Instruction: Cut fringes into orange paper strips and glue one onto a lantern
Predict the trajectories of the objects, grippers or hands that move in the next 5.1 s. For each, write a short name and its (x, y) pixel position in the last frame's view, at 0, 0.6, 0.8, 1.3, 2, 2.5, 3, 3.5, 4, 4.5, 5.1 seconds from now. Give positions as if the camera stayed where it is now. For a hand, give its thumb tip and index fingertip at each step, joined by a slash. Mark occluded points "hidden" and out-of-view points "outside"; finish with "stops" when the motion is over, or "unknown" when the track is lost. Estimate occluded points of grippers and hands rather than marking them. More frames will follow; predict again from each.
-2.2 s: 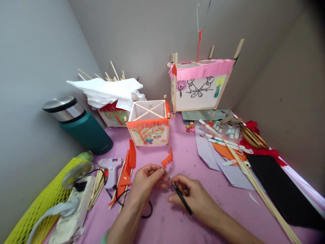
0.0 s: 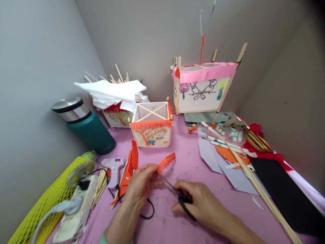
black-handled scissors: (178, 195) (199, 195) (197, 189) (191, 184) (189, 185) (192, 192) (189, 192) (184, 190) stops
fringed orange paper strip: (165, 163) (166, 163) (165, 163) (179, 185) (167, 199) (165, 172) (168, 175) (168, 176) (166, 180) stops
left hand: (160, 165)/(158, 168) (159, 165)/(157, 161) (159, 166)/(159, 164) (171, 182)/(171, 179) (166, 169)/(164, 172) (167, 170)/(166, 174) (170, 172)/(169, 179) (169, 173)/(169, 179) (169, 174)/(168, 180) stops
right hand: (174, 208)/(177, 199) (198, 223)/(192, 199) (195, 213)/(188, 188) (182, 188)/(183, 175) (183, 198)/(181, 182) (191, 212)/(188, 194) (188, 211)/(183, 196) (179, 210)/(182, 194) (182, 210)/(179, 197) (181, 209)/(177, 196) (178, 207)/(178, 197)

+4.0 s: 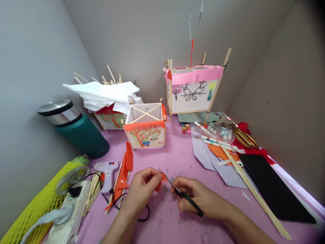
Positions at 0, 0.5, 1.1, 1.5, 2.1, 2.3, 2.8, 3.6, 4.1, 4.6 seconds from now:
black-handled scissors: (179, 192) (177, 192) (177, 191) (177, 192) (185, 187) (188, 179) (184, 183) (187, 167) (187, 167) (181, 169)
fringed orange paper strip: (161, 180) (160, 180) (161, 180) (160, 180) (156, 177) (158, 171) (158, 173) (159, 158) (160, 151) (171, 154)
left hand: (164, 174)/(163, 181) (162, 174)/(161, 183) (162, 175)/(161, 182) (161, 175)/(161, 182) (159, 170)/(159, 174) (160, 173)/(161, 173) (155, 171)/(160, 168) (160, 171)/(160, 166) (159, 170)/(161, 175) (158, 175)/(163, 170)
right hand: (177, 209)/(174, 196) (176, 208)/(172, 196) (173, 207)/(173, 197) (173, 208)/(174, 196) (182, 201)/(179, 188) (181, 190)/(178, 178) (178, 196)/(175, 181) (193, 180)/(187, 156) (193, 177)/(190, 158) (188, 168)/(184, 156)

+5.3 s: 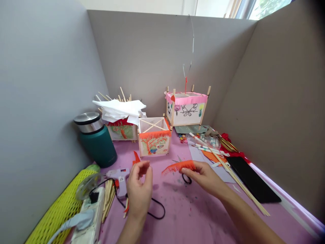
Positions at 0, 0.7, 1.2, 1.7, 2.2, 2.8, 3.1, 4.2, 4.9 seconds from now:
black-handled scissors: (186, 174) (186, 174) (186, 174) (186, 174) (186, 174) (195, 178) (197, 184) stops
fringed orange paper strip: (179, 166) (156, 170) (166, 166) (159, 177) (161, 155) (161, 149) (160, 151) (154, 165) (162, 164)
small paper lantern with orange fringe: (154, 137) (154, 137) (154, 137) (154, 137) (154, 137) (154, 137) (154, 137) (170, 155) (175, 149)
left hand: (152, 167)/(150, 162) (155, 167)/(155, 165) (169, 167)/(169, 162) (157, 156)/(157, 158) (164, 160)/(165, 161) (160, 154)/(158, 158) unknown
right hand: (182, 168)/(178, 170) (169, 177)/(170, 170) (174, 171)/(176, 178) (169, 163)/(172, 168) (168, 161)/(166, 172) (192, 169)/(189, 170) (182, 152)/(181, 151) (195, 161)/(191, 159) (193, 164)/(194, 165)

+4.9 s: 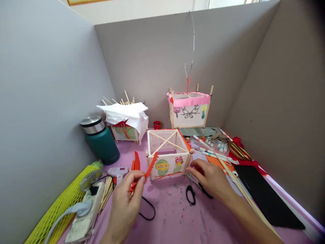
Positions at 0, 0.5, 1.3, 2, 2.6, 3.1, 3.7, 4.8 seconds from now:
fringed orange paper strip: (150, 167) (175, 172) (178, 196) (173, 169) (173, 158) stops
left hand: (145, 178)/(146, 180) (168, 174)/(169, 178) (158, 171)/(159, 162) (161, 169)/(162, 170) (157, 158)/(157, 159) (155, 156)/(155, 158) (157, 155)/(158, 155) (156, 156)/(159, 156)
right hand: (186, 170)/(189, 171) (178, 172)/(177, 176) (178, 178)/(179, 190) (185, 166)/(183, 171) (186, 155)/(186, 170) (184, 152)/(184, 166) stops

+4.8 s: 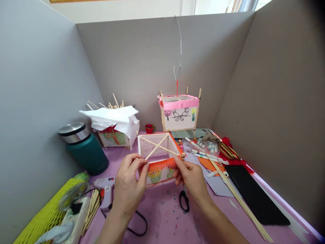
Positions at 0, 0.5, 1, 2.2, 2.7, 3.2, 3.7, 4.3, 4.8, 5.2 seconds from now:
fringed orange paper strip: (162, 165) (162, 180) (150, 204) (171, 186) (165, 181) (162, 166) (162, 164) (161, 164) (166, 162) (166, 163)
left hand: (146, 164)/(149, 164) (131, 189)/(129, 182) (133, 204)/(136, 208) (163, 215)/(163, 199) (155, 188)/(153, 198) (148, 172)/(150, 176) (147, 169)/(147, 182) (145, 181)/(146, 176) (154, 168)/(158, 162) (155, 167)/(158, 161)
right hand: (174, 156)/(174, 173) (179, 173)/(178, 191) (163, 198)/(162, 197) (174, 193)/(171, 194) (179, 180)/(176, 180) (171, 166)/(170, 175) (170, 162)/(171, 174) (171, 162)/(170, 174) (172, 162)/(168, 170) (178, 166)/(175, 175)

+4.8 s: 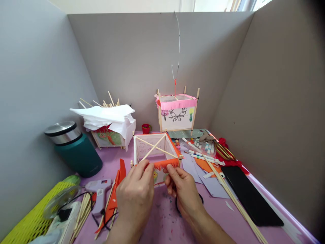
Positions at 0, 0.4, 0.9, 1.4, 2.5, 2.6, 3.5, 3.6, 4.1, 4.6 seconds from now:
fringed orange paper strip: (162, 164) (162, 164) (165, 180) (148, 216) (142, 222) (143, 221) (139, 236) (143, 230) (138, 235) (140, 231)
lavender hot glue gun: (100, 190) (100, 190) (100, 190) (97, 188) (90, 180) (85, 183) (176, 225) (190, 231) (162, 219) (163, 217)
left hand: (150, 171)/(154, 165) (151, 170)/(154, 164) (149, 199)/(158, 192) (104, 206)/(102, 204) (82, 208)/(76, 197) (77, 211)/(69, 200) outside outside (120, 239)/(128, 236) (127, 234)/(129, 241)
right hand: (169, 165)/(164, 173) (174, 168)/(172, 177) (175, 187)/(176, 191) (180, 202)/(180, 202) (156, 223)/(157, 231) (159, 222)/(159, 230) unknown

